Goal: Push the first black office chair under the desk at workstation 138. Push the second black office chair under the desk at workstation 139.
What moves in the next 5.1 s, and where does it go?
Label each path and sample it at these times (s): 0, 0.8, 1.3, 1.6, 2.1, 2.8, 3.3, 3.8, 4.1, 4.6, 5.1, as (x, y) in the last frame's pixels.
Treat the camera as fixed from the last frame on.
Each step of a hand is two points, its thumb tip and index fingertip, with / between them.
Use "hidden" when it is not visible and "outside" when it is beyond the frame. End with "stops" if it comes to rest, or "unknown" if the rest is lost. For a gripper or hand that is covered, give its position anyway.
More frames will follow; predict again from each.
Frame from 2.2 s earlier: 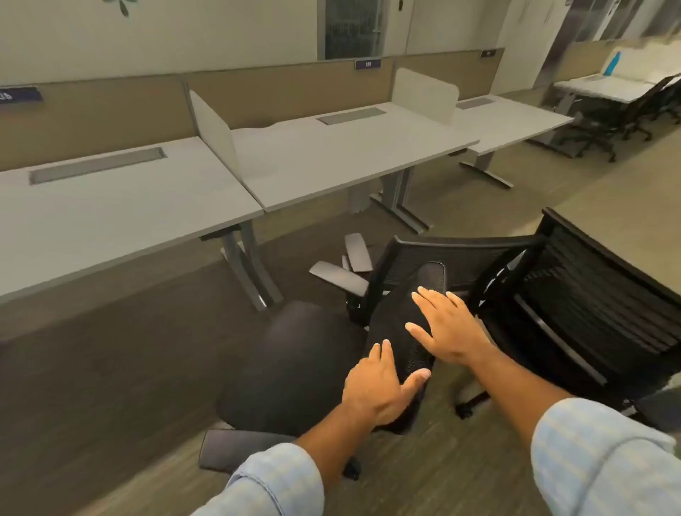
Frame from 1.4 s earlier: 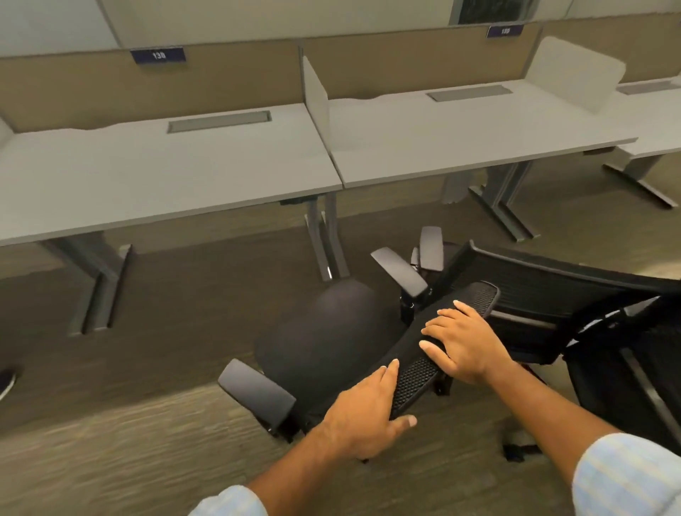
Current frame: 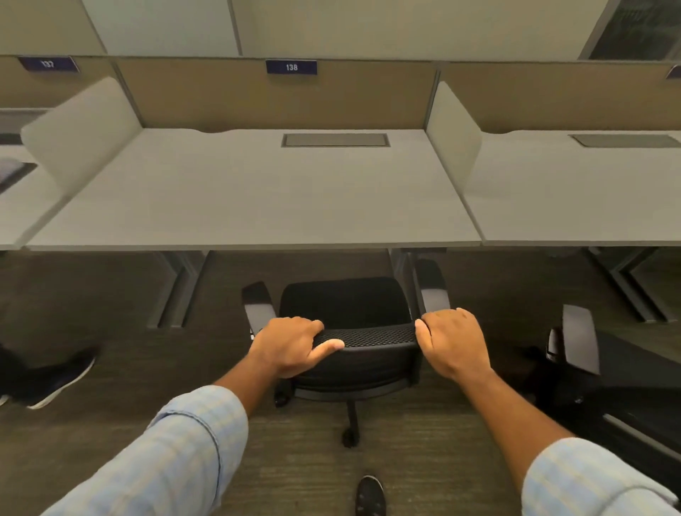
black office chair: (349, 351) (360, 298) (351, 301) (346, 295) stops
black office chair: (623, 404) (623, 404) (623, 404) (623, 404) (623, 404) (623, 404) (623, 404) outside outside outside outside
left hand: (341, 340)/(312, 340) (334, 277)/(320, 285) (344, 281)/(335, 274) (384, 319)/(373, 284) (494, 387)/(484, 335) outside outside outside outside outside outside
right hand: (421, 317)/(431, 337) (401, 268)/(409, 280) (392, 284)/(411, 265) (401, 321)/(429, 293) (524, 405)/(567, 384) outside outside outside outside outside outside

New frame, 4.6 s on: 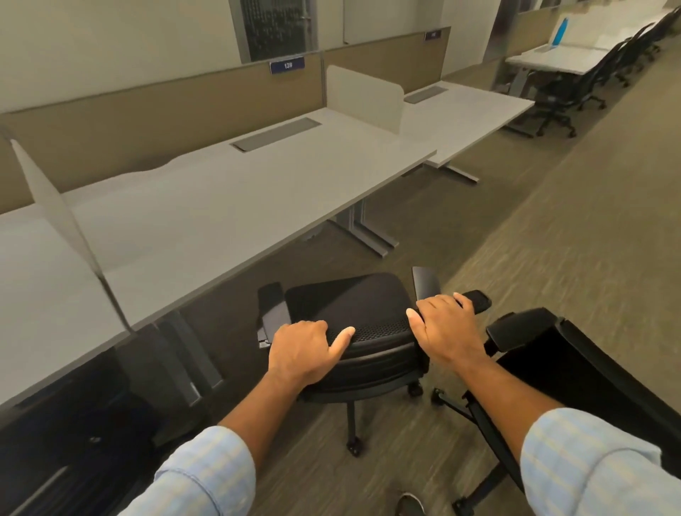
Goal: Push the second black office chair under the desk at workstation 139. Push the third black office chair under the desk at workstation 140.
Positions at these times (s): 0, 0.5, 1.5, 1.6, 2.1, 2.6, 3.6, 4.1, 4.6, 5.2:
black office chair: (356, 346) (339, 315) (323, 293) (324, 290) (319, 262) stops
black office chair: (580, 394) (580, 394) (580, 394) (580, 394) (580, 394) (580, 394) (662, 457) outside outside (658, 276)
left hand: (352, 327)/(318, 350) (343, 279)/(317, 305) (337, 234)/(321, 259) (338, 232)/(321, 258) (353, 258)/(332, 233) (385, 293)/(371, 258) (644, 364)/(592, 362) (673, 355)/(606, 354) (673, 307)/(619, 314) (642, 226)/(597, 242)
right hand: (413, 309)/(424, 319) (392, 259)/(400, 268) (370, 215)/(372, 221) (371, 214)/(372, 220) (367, 242)/(374, 222) (402, 291)/(424, 264) outside outside outside outside

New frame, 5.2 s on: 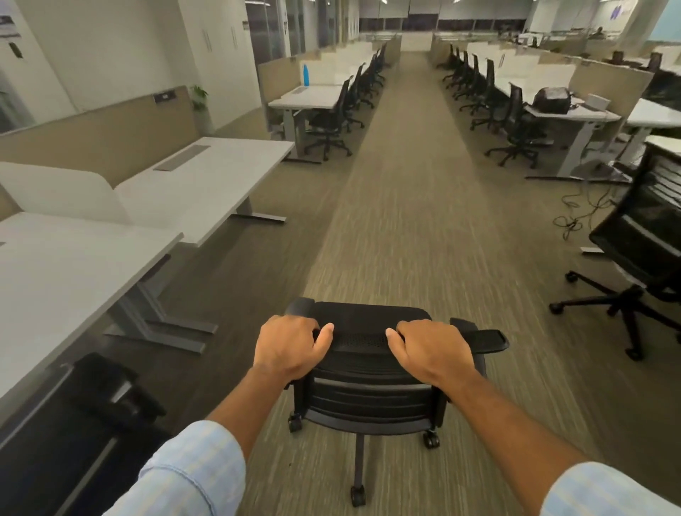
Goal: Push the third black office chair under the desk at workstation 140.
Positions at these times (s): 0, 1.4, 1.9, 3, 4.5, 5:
black office chair: (367, 372) (319, 216) (303, 195) (282, 169) (275, 164) (244, 249)
left hand: (330, 322)/(309, 345) (297, 177)/(290, 197) (288, 160)/(282, 175) (272, 137)/(268, 153) (264, 130)/(244, 135) (266, 138)/(243, 134)
right hand: (390, 328)/(407, 347) (324, 177)/(333, 187) (309, 156)/(318, 162) (282, 130)/(288, 137) (268, 131)/(262, 125) (267, 140)/(257, 132)

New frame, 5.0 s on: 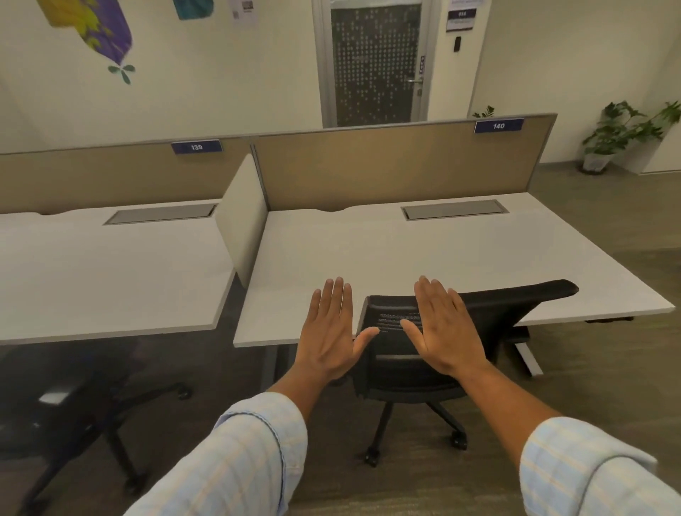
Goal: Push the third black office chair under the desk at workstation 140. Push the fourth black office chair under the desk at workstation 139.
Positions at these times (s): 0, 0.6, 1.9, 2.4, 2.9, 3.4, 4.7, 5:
black office chair: (58, 399) (58, 399) (58, 399) (58, 399) (58, 399) outside (1, 399) (1, 399)
left hand: (376, 325)/(346, 282) (170, 412)/(144, 367) outside outside outside outside outside outside
right hand: (406, 320)/(422, 283) (214, 398)/(241, 347) outside outside outside outside outside outside

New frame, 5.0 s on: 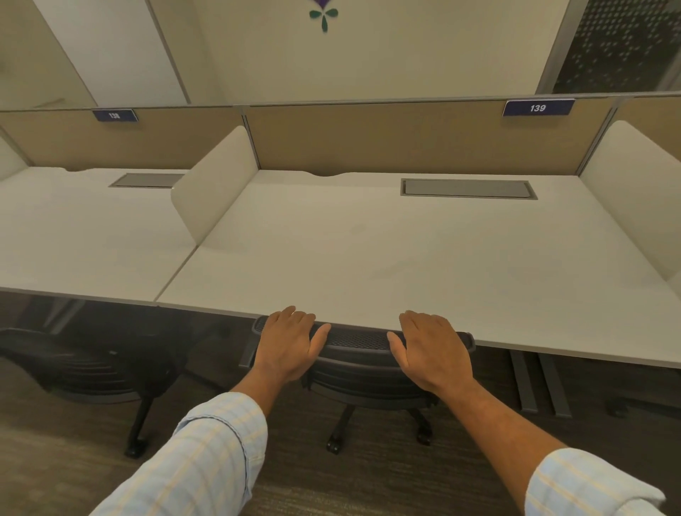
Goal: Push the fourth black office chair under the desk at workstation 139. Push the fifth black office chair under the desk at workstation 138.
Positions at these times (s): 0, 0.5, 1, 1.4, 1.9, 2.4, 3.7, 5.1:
black office chair: (96, 362) (96, 362) (96, 362) (96, 362) (96, 362) (96, 362) (88, 359) (57, 341)
black office chair: (370, 372) (399, 364) stops
left hand: (325, 325)/(310, 326) (310, 344)/(299, 314) (173, 368)/(176, 325) (33, 385)/(43, 342) outside outside outside outside
right hand: (392, 332)/(407, 333) (364, 339)/(390, 311) (226, 361)/(258, 318) (91, 365)/(129, 317) (28, 349)/(59, 308) outside outside outside

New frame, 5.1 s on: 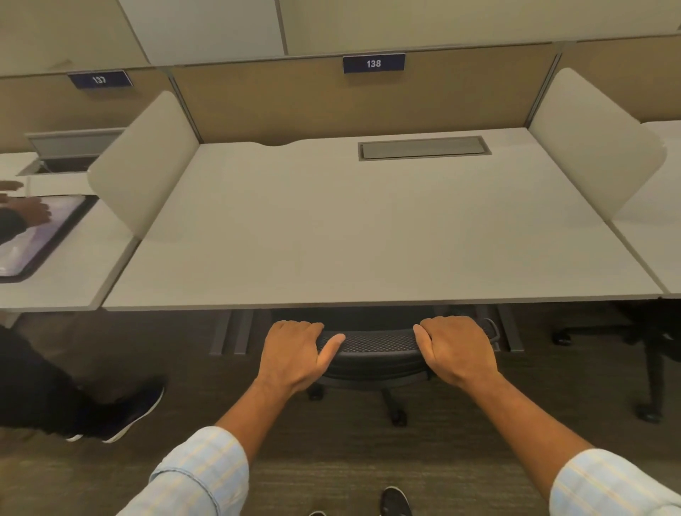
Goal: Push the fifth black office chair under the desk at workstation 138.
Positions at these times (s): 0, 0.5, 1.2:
black office chair: (375, 356) (370, 352) (368, 342)
left hand: (338, 334)/(315, 347) (326, 323)/(304, 333) (327, 309)/(308, 309)
right hand: (416, 323)/(431, 347) (408, 316)/(423, 341) (405, 300)/(420, 321)

